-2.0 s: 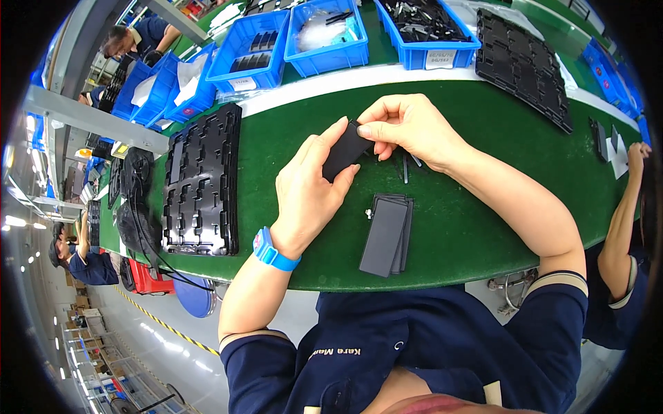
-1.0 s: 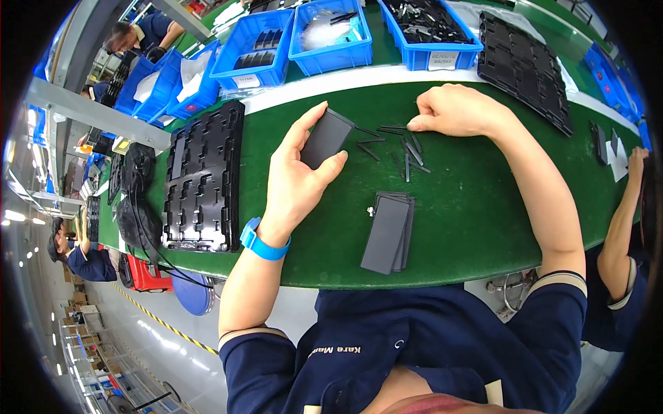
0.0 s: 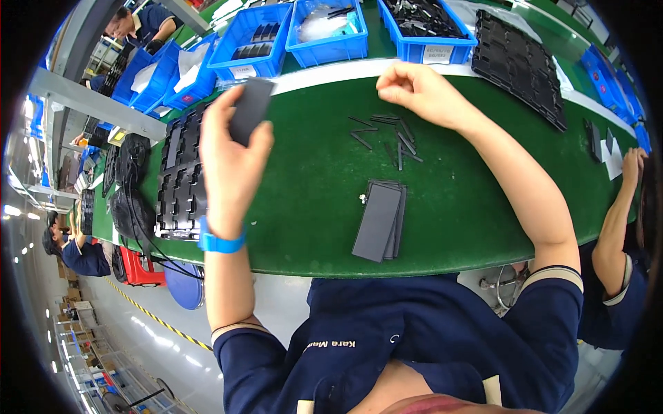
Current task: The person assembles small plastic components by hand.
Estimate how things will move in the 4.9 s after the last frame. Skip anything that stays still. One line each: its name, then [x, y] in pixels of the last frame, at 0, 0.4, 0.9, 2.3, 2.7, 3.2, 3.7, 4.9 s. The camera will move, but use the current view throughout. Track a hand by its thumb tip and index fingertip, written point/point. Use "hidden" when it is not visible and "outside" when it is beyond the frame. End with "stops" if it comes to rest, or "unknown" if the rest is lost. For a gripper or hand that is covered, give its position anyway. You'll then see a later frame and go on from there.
flat black phone battery: [250, 112] [168, 154] hidden [186, 144] stops
flat black phone battery: [376, 223] [376, 223] [376, 223] [331, 140] [335, 143] [341, 145] [315, 135] [328, 147]
left hand: [258, 126]/[236, 92] [180, 151]/[164, 145] [197, 140]/[186, 137] [342, 157]/[317, 100] [340, 164]/[328, 105] [343, 167]/[337, 110] [331, 154]/[303, 96] [327, 165]/[326, 117]
right hand: [375, 94]/[375, 93] [369, 122]/[372, 120] [371, 119]/[372, 117] [357, 113]/[351, 109] [354, 121]/[351, 119] [352, 122]/[348, 121] [400, 124]/[419, 115] [347, 116]/[343, 124]

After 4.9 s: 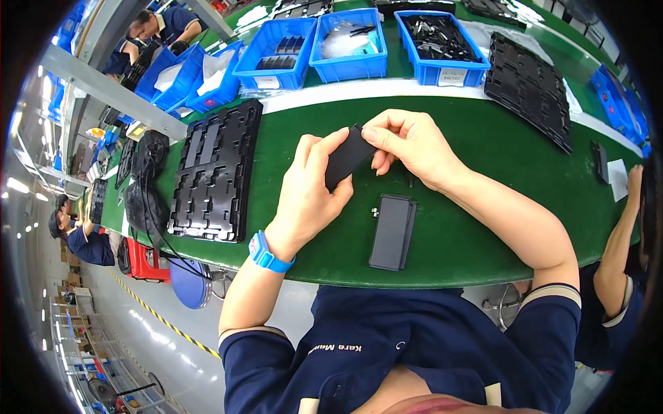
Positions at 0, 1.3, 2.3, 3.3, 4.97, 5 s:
flat black phone battery: [347, 158] [223, 140] stops
flat black phone battery: [392, 233] [392, 233] [383, 206] [357, 164] [343, 168] [345, 168]
thin black plastic strip: hidden hidden [395, 126] [372, 135] [363, 140] [363, 141]
left hand: [343, 176]/[345, 131] [234, 132]/[229, 129] [364, 208]/[375, 156] [357, 178]/[356, 132] [347, 183]/[338, 132] [347, 183]/[339, 133]
right hand: [364, 131]/[360, 139] [401, 130]/[404, 126] [402, 129]/[401, 126] [374, 147]/[374, 140] [367, 140]/[373, 146] [365, 140]/[371, 148]

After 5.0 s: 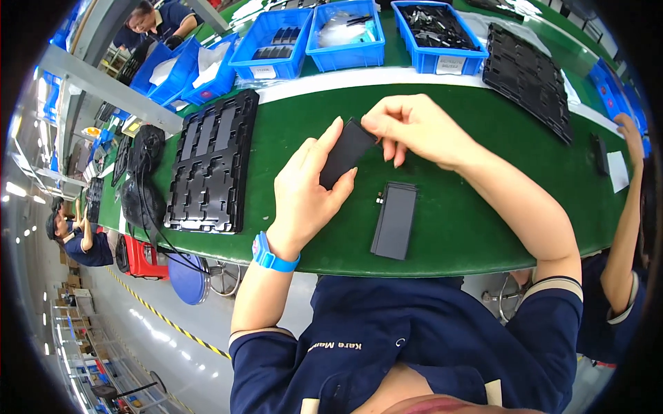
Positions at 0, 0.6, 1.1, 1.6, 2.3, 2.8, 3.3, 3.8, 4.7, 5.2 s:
flat black phone battery: [345, 154] [340, 152] [347, 156] [347, 156] [347, 157] [342, 157] [344, 158] [344, 159] [256, 153] [177, 195]
thin black plastic strip: [364, 127] [356, 125] [363, 128] [362, 128] [379, 100] [372, 119] [360, 130] [359, 132] hidden hidden
left hand: [347, 170]/[339, 119] [343, 169]/[334, 118] [349, 171]/[344, 121] [349, 171]/[344, 121] [346, 176]/[343, 126] [344, 174]/[337, 125] [345, 174]/[343, 125] [344, 176]/[345, 127] [261, 167]/[237, 140] [181, 195]/[169, 193]
right hand: [366, 126]/[371, 135] [365, 135]/[357, 132] [365, 130]/[363, 137] [366, 131]/[362, 137] [378, 111]/[374, 113] [370, 127]/[361, 122] [365, 137]/[362, 134] [364, 139]/[361, 136] [424, 143]/[428, 137] [419, 138]/[425, 134]

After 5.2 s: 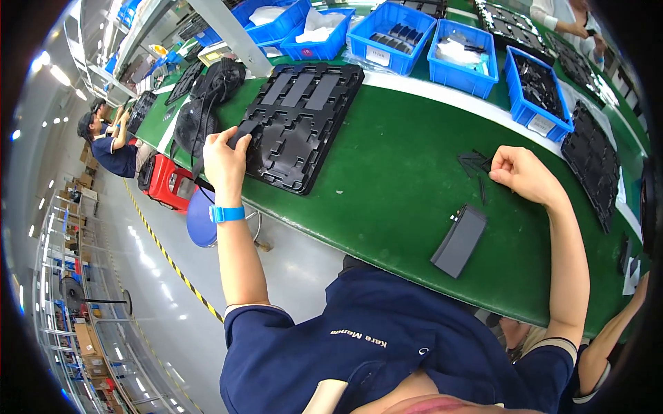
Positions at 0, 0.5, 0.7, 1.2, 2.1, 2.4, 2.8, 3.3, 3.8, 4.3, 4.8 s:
flat black phone battery: [460, 242] [460, 242] [460, 242] [460, 243] [444, 167] [446, 169] [447, 169] [452, 172] [450, 173] [443, 167] [445, 169]
thin black plastic strip: hidden hidden hidden hidden [476, 139] [477, 146] [459, 149] [462, 154] [460, 156] stops
left hand: [247, 137]/[234, 130] [252, 137]/[245, 127] [398, 184]/[392, 150] [462, 247]/[476, 199] [441, 190]/[442, 134] [434, 187]/[443, 135] [431, 186]/[447, 136] [430, 184]/[452, 138] [434, 183]/[454, 136] [435, 183]/[447, 136] [427, 181]/[435, 115]
right hand: [494, 177]/[500, 175] [490, 169]/[495, 168] [497, 148]/[502, 151] [490, 144]/[487, 135] [479, 149]/[471, 138] [476, 153]/[469, 134] [462, 156]/[456, 151] [462, 159]/[457, 157] [459, 159]/[452, 158] [460, 154]/[451, 155] [460, 154]/[454, 162]

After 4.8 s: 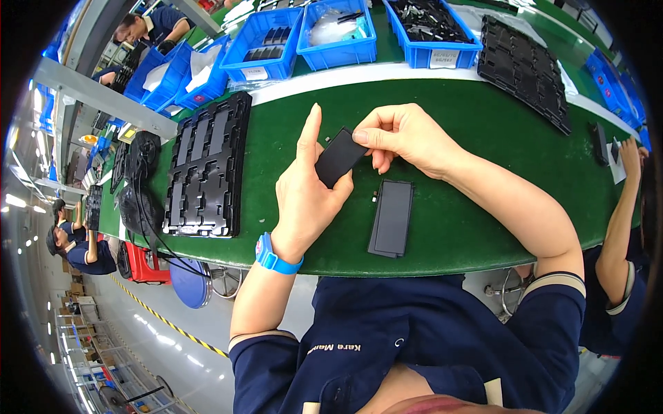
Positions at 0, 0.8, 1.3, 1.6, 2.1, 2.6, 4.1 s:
flat black phone battery: [340, 158] [335, 154] [306, 144] [184, 190] [192, 206] hidden [192, 196]
flat black phone battery: [393, 217] [393, 217] [393, 217] [393, 217] [393, 217] [393, 217] [353, 142]
thin black plastic strip: hidden hidden hidden hidden [392, 108] hidden [372, 108]
left hand: [340, 173]/[314, 108] [344, 167]/[309, 109] [313, 159]/[270, 109] [197, 190]/[174, 182] [197, 198]/[189, 196] [339, 220]/[345, 177] [355, 162]/[342, 102]
right hand: [356, 134]/[357, 142] [360, 120]/[362, 134] [382, 109]/[382, 115] [399, 124]/[391, 110] [397, 114]/[399, 110] [373, 106]/[362, 100] [378, 115]/[370, 109]

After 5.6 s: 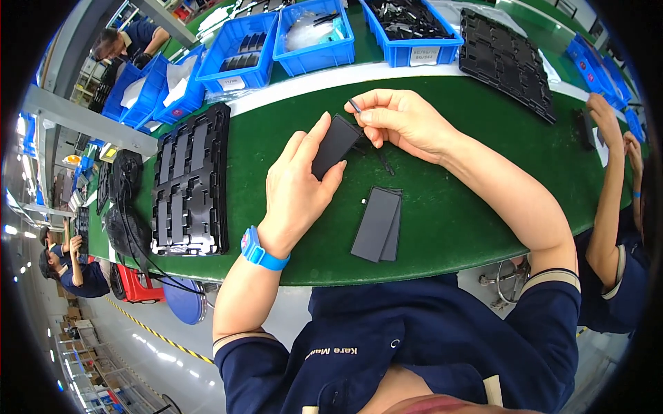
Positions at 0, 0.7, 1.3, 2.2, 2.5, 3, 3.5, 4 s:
flat black phone battery: hidden [339, 149] [341, 151] [316, 143] [322, 145] [189, 213] [193, 215] [196, 206]
thin black plastic strip: [355, 107] [350, 120] [352, 122] hidden hidden hidden hidden hidden
right hand: [359, 117]/[347, 111] [353, 127]/[346, 121] [354, 129]/[347, 126] [372, 133]/[374, 121] [368, 134]/[374, 128] [374, 134]/[382, 127] stops

